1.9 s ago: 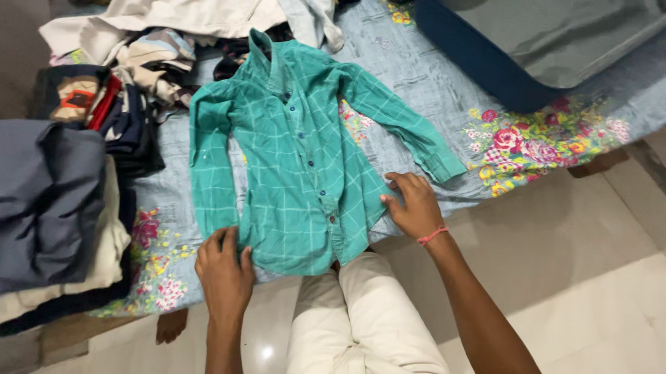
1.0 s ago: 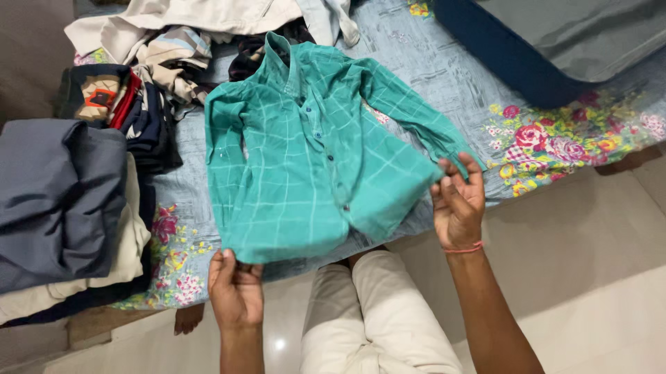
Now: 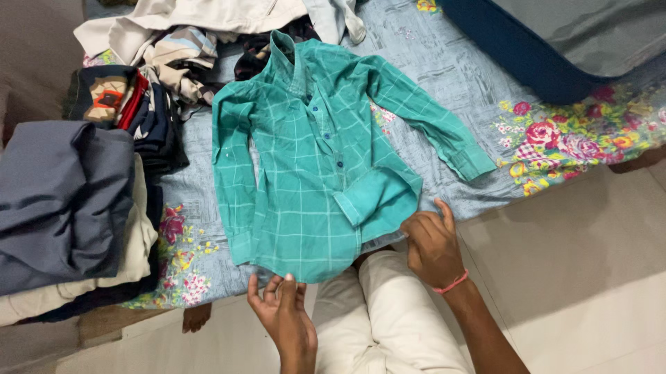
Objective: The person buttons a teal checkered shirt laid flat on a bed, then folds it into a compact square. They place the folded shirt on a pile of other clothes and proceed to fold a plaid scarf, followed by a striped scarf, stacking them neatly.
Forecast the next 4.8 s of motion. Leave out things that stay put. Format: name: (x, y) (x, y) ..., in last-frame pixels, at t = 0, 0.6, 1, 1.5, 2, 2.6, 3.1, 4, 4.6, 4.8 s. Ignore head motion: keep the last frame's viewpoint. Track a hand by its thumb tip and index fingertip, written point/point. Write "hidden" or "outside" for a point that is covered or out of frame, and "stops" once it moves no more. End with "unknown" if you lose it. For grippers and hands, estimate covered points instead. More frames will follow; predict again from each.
teal checkered shirt: (318, 154) (321, 160) (321, 153) (318, 156) (318, 151) (324, 156) (312, 136) (314, 139) (337, 139) (328, 136)
left hand: (289, 280)/(254, 275) (338, 258)/(340, 243) (355, 261)/(345, 248) (379, 241)/(369, 202) (369, 237)/(365, 199) (250, 99)/(232, 82) (210, 82)/(211, 63) (159, 177)/(162, 185) (307, 98)/(309, 71) (392, 194)/(380, 158)
right hand: (415, 234)/(405, 229) (377, 215)/(359, 184) (416, 240)/(406, 237) (455, 141)/(462, 117) (532, 32)/outside (341, 60)/(343, 42) (345, 40)/(338, 16) (342, 203)/(339, 191) (358, 195)/(356, 180) (386, 173)/(392, 158)

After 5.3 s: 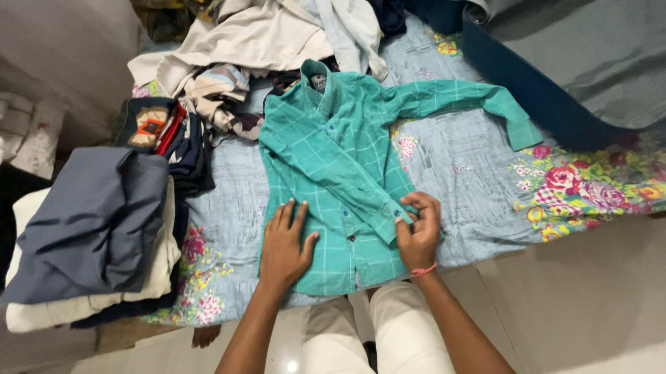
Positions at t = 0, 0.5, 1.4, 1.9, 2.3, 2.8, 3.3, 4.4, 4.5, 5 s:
left hand: (316, 236)/(304, 204) (314, 238)/(303, 207) (388, 198)/(379, 169) (390, 198)/(380, 172) (370, 189)/(346, 160) (307, 198)/(268, 210) (292, 236)/(264, 237) (367, 99)/(368, 91) (362, 95)/(363, 90) (355, 107)/(355, 90)
right hand: (400, 220)/(409, 198) (400, 230)/(401, 214) (459, 169)/(459, 162) (523, 103)/(527, 93) outside (394, 150)/(393, 123) (380, 164)/(375, 136) (379, 161)/(385, 132) stops

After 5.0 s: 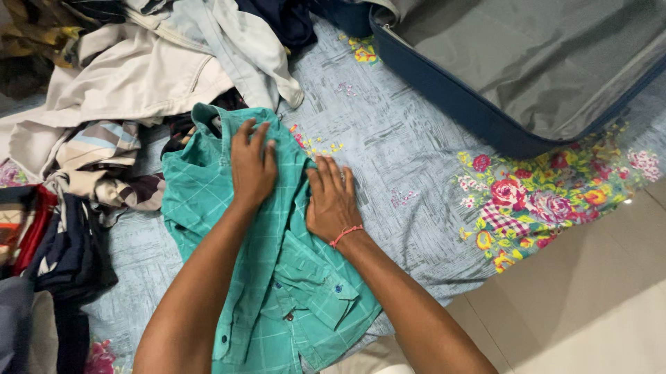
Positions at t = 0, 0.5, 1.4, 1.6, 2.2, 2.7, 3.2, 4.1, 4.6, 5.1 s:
teal checkered shirt: (273, 237) (267, 241) (267, 239) (269, 237) (267, 236) (269, 239) (272, 228) (271, 286) (263, 235) (264, 248)
left hand: (271, 143)/(267, 124) (281, 228)/(279, 193) (240, 209)/(229, 197) (241, 208)/(232, 197) (240, 206)/(231, 196) (242, 212)/(229, 197) (238, 206)/(216, 186) (209, 260)/(167, 248) (157, 163)/(115, 138) (215, 351)/(178, 336)
right hand: (313, 199)/(309, 166) (312, 202)/(303, 178) (314, 198)/(301, 177) (317, 209)/(307, 189) (299, 323)/(282, 316) (242, 155)/(226, 118) (231, 132)/(226, 90) (286, 261)/(269, 255) (236, 110)/(227, 58) (376, 288)/(388, 259)

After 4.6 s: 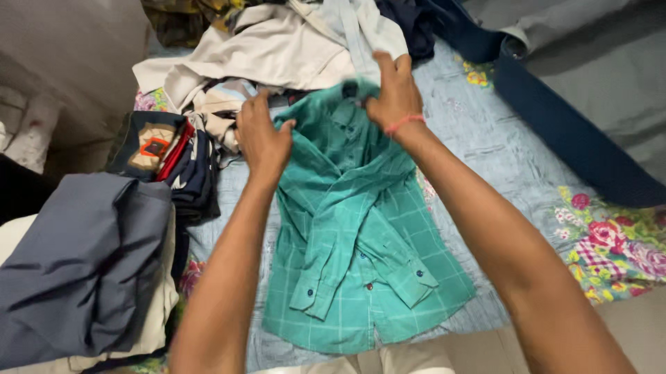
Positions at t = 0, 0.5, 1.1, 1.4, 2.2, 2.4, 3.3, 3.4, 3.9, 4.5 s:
teal checkered shirt: (356, 213) (356, 224) (361, 242) (370, 276) (351, 204) (354, 216) (358, 233) (356, 236) (359, 231) (358, 237)
left hand: (292, 127)/(272, 99) (290, 302)/(264, 278) (257, 334)/(246, 320) outside/(253, 363) (294, 238)/(284, 219) (293, 205)/(278, 185) (290, 248)/(296, 240) (285, 253)/(295, 241) (349, 217)/(333, 192) (341, 220)/(316, 195)
right hand: (366, 100)/(377, 56) (450, 292)/(469, 268) (485, 300)/(492, 288) (508, 336)/(514, 313) (408, 200)/(412, 175) (389, 163)/(388, 144) (416, 218)/(405, 210) (417, 225)/(400, 216) (350, 212)/(351, 187) (365, 217)/(383, 184)

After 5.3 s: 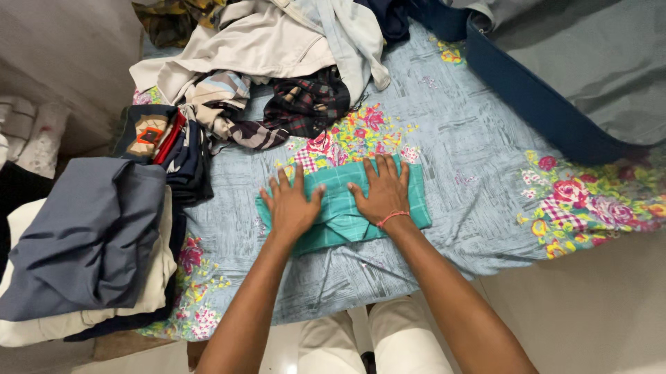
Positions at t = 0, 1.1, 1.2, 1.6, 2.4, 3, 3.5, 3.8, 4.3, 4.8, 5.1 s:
teal checkered shirt: (341, 205) (346, 206) (346, 204) (339, 205) (329, 204) (283, 217) (294, 214) (294, 211) (299, 217) (302, 215) (291, 220)
left hand: (323, 188)/(297, 163) (345, 189)/(330, 168) (349, 191)/(331, 169) (345, 191)/(332, 171) (349, 205)/(343, 182) (287, 204)/(273, 185) (283, 222)/(283, 201) (284, 214)/(251, 197) (285, 220)/(261, 202) (282, 217)/(251, 202) (276, 216)/(246, 200)
right hand: (350, 185)/(367, 158) (385, 174)/(405, 160) (383, 170)/(400, 153) (373, 169)/(375, 166) (355, 164)/(371, 140) (289, 169)/(284, 166) (291, 234)/(290, 197) (295, 235)/(294, 197) (333, 208)/(333, 194) (329, 204)/(353, 186) (300, 229)/(318, 193)

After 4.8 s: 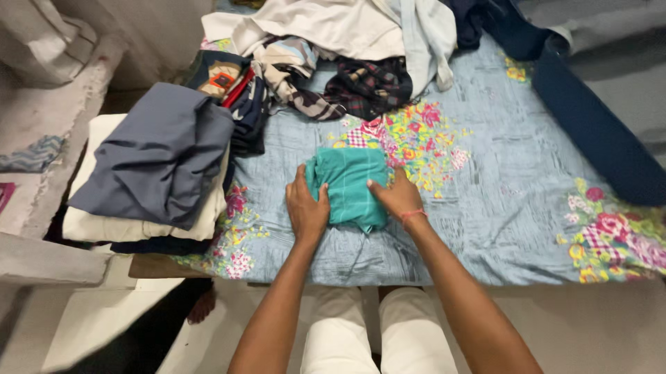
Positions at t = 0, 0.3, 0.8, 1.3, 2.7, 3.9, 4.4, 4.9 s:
teal checkered shirt: (350, 187) (342, 187) (320, 132) (177, 6) (202, 72) stops
dark plaid scarf: (369, 86) (369, 86) (369, 86) (369, 86) (359, 106) (361, 207) (365, 215) (361, 212)
left hand: (326, 187)/(301, 165) (320, 184)/(296, 163) (284, 191)/(274, 173) (282, 190)/(276, 178) (280, 194)/(274, 181) (331, 231)/(326, 226) (336, 241)/(327, 228) (337, 252)/(325, 225)
right hand: (370, 185)/(394, 174) (344, 200)/(365, 171) (340, 140)/(351, 116) (208, 30)/(216, 23) (355, 134)/(361, 116) (393, 240)/(391, 211) (405, 244)/(402, 212) (400, 238)/(400, 204)

